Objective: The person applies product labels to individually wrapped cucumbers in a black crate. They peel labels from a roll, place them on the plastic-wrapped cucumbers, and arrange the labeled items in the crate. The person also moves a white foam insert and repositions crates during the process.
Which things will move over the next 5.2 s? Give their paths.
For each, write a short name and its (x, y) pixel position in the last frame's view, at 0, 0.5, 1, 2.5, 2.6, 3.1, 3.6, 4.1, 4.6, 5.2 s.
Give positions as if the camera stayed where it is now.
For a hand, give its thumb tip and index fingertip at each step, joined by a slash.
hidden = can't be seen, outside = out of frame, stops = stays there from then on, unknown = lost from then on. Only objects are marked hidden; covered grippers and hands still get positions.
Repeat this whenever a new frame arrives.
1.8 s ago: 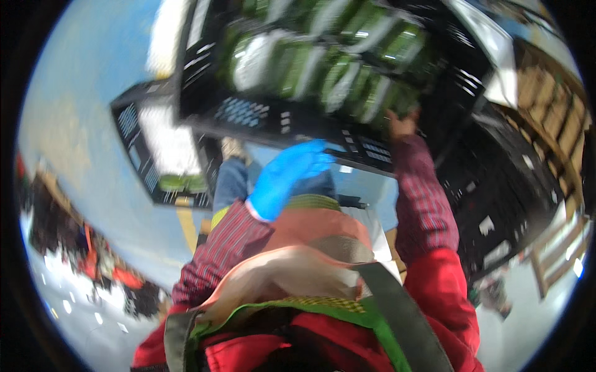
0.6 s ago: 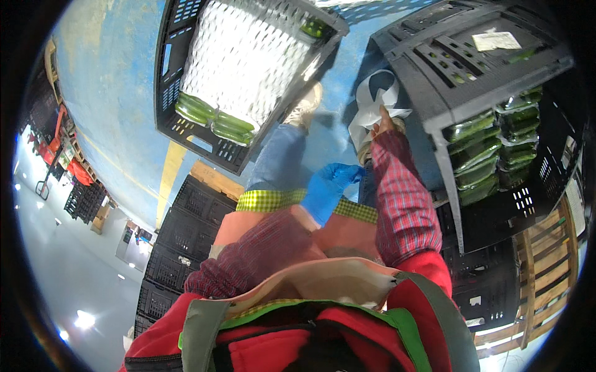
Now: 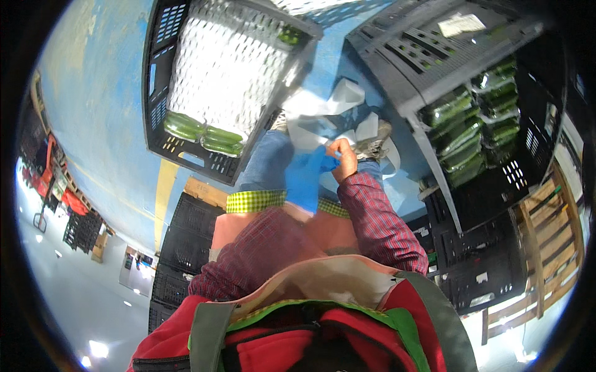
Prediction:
crumpled white backing paper: (321, 116) (312, 104) (346, 149) (450, 368) outside outside outside (400, 358) (460, 345) (496, 283)
long strip of printed labels: hidden hidden hidden (473, 358) (473, 358) (473, 358) (473, 358) (499, 315) (549, 275) hidden
left hand: (319, 152)/(327, 158) (320, 154)/(324, 158) (325, 122)/(325, 131) (444, 371)/(452, 369) outside (433, 368)/(447, 359) (480, 325)/(481, 317) (517, 286)/(519, 277) unknown
right hand: (328, 151)/(332, 149) (309, 126)/(322, 101) (345, 156)/(347, 149) outside/(453, 367) outside outside outside (402, 352)/(400, 355) (469, 338)/(469, 341) (495, 280)/(495, 283)

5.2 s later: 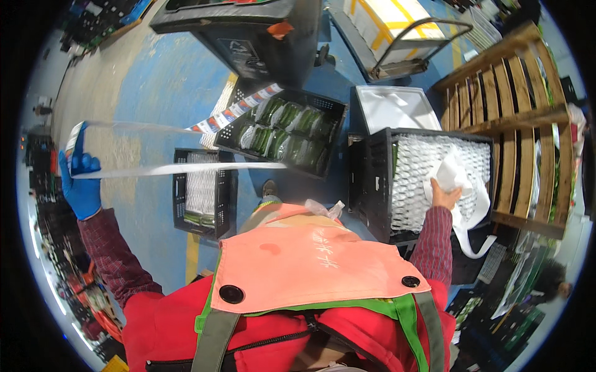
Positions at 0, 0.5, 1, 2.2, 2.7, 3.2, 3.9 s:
long strip of printed labels: (130, 169) (162, 114) (220, 115) (235, 135) (268, 134) (290, 149) (268, 140)
left hand: (66, 159)/(74, 149) (194, 137)/(207, 133) (223, 97)/(264, 106) (224, 142)/(243, 140) (237, 140)/(256, 161) (292, 125)/(311, 130) (258, 190)/(275, 193)
right hand: (434, 180)/(458, 186) (325, 143)/(300, 152) (249, 163)/(247, 160) (256, 179)/(250, 178) (274, 173)/(280, 169) (317, 282)/(322, 279) (295, 139)/(287, 131)

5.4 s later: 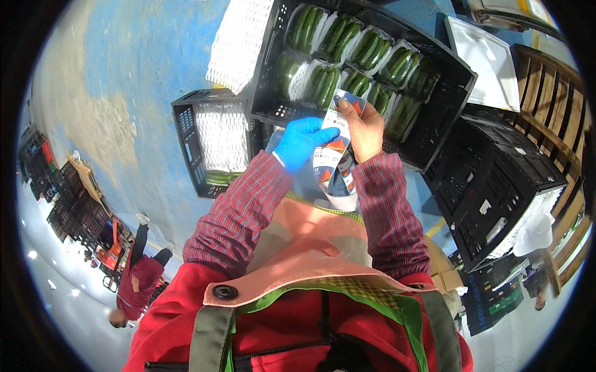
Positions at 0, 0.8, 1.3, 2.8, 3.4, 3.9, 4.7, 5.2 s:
long strip of printed labels: (335, 149) (302, 113) (292, 112) (287, 96) (304, 97) (311, 112) (324, 123) (325, 122)
blue and orange product label: hidden hidden (294, 107) (302, 28) stops
blue and orange product label: hidden hidden hidden hidden (302, 96) (310, 112) (322, 110) (324, 105)
left hand: (334, 133)/(337, 129) (305, 122)/(307, 124) (295, 113)/(297, 116) (281, 98)/(287, 98) (274, 76)/(275, 55) (304, 90)/(312, 83) (316, 104)/(318, 98) (326, 102)/(332, 87)
right hand: (341, 103)/(341, 102) (306, 118)/(304, 109) (301, 107)/(300, 102) (291, 99)/(306, 90) (299, 101)/(315, 90) (311, 115)/(323, 96) (327, 106)/(331, 94) (330, 99)/(334, 90)

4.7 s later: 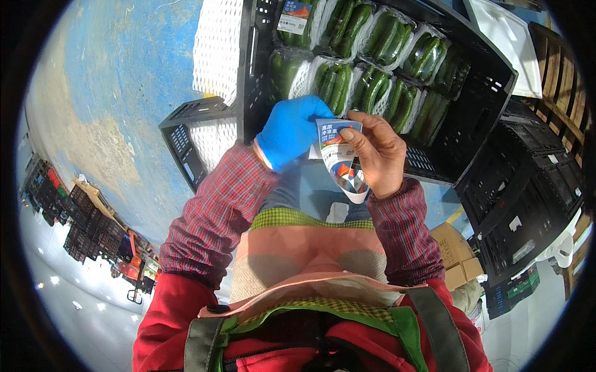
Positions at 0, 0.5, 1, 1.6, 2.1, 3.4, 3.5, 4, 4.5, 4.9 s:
long strip of printed labels: (341, 156) (342, 154) (316, 138) (319, 110) (337, 135) (351, 127) (358, 122) (373, 139) (407, 173) (421, 172)
blue and orange product label: (337, 138) (339, 129) (356, 40) (350, 31) stops
blue and orange product label: hidden hidden hidden hidden (334, 135) (392, 48) stops
blue and orange product label: hidden hidden hidden hidden hidden hidden hidden hidden (413, 167) (431, 158)
left hand: (328, 129)/(329, 120) (341, 122)/(346, 101) (297, 131)/(295, 123) (316, 119)/(320, 106) (317, 99)/(323, 54) (337, 131)/(344, 118) (339, 125)/(346, 113) (337, 128)/(344, 121) (409, 139)/(431, 126) (424, 148)/(428, 139)
right hand: (344, 135)/(348, 116) (346, 123)/(350, 108) (366, 31)/(372, 32) (335, 116)/(330, 94) (342, 121)/(350, 123) (385, 79)/(394, 69) (379, 133)/(367, 103) (374, 164)/(374, 124) (400, 156)/(406, 154) (431, 152)/(436, 137)

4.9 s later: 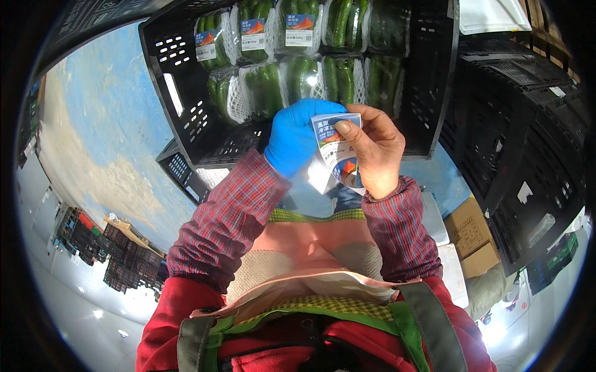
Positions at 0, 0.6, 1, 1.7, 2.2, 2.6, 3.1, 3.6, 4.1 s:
long strip of printed labels: (337, 153) (345, 131) (318, 141) (319, 124) (344, 143) (350, 140) (353, 135) (321, 146) (314, 144)
blue and orange product label: (335, 135) (368, 59) (350, 30) stops
blue and orange product label: hidden hidden hidden hidden (341, 137) (347, 125) (353, 125) (390, 29) (395, 28)
left hand: (336, 124)/(339, 113) (312, 133)/(308, 133) (304, 129)/(320, 110) (297, 95)/(312, 84) (336, 111)/(357, 93) (343, 117)/(350, 100) (330, 121)/(331, 115) (303, 143)/(302, 136) (297, 127)/(301, 117)
right hand: (338, 128)/(347, 107) (382, 47)/(385, 47) (353, 21)/(381, 17) (323, 146)/(315, 98) (335, 124)/(347, 113) (353, 123)/(357, 101) (375, 110)/(376, 107) (394, 19)/(402, 15) (350, 114)/(330, 82)

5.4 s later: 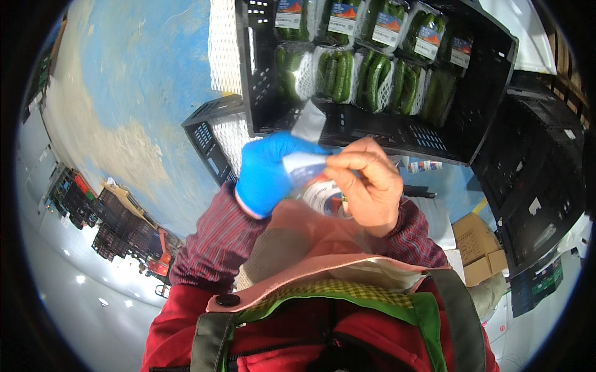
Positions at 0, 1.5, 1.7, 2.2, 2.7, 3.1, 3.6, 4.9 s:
long strip of printed labels: (312, 181) (310, 154) (319, 160) (328, 172) (309, 177) (319, 166) (344, 160) (353, 174)
blue and orange product label: (307, 170) (289, 81) stops
blue and orange product label: hidden (313, 159) (322, 158) (324, 154) (337, 85) stops
blue and orange product label: hidden hidden hidden hidden hidden hidden (342, 153) (372, 87)
left hand: (315, 166)/(317, 155) (272, 127)/(257, 98) (314, 141)/(324, 112) (322, 142)/(327, 131) (297, 183)/(288, 177) (305, 161)/(305, 155) (329, 124)/(334, 87) (341, 178)/(336, 167)
right hand: (326, 175)/(328, 158) (304, 170)/(300, 155) (309, 174)/(307, 160) (333, 146)/(339, 135) (337, 77)/(346, 72) (336, 119)/(322, 109) (336, 155)/(342, 141) (374, 78)/(391, 74)

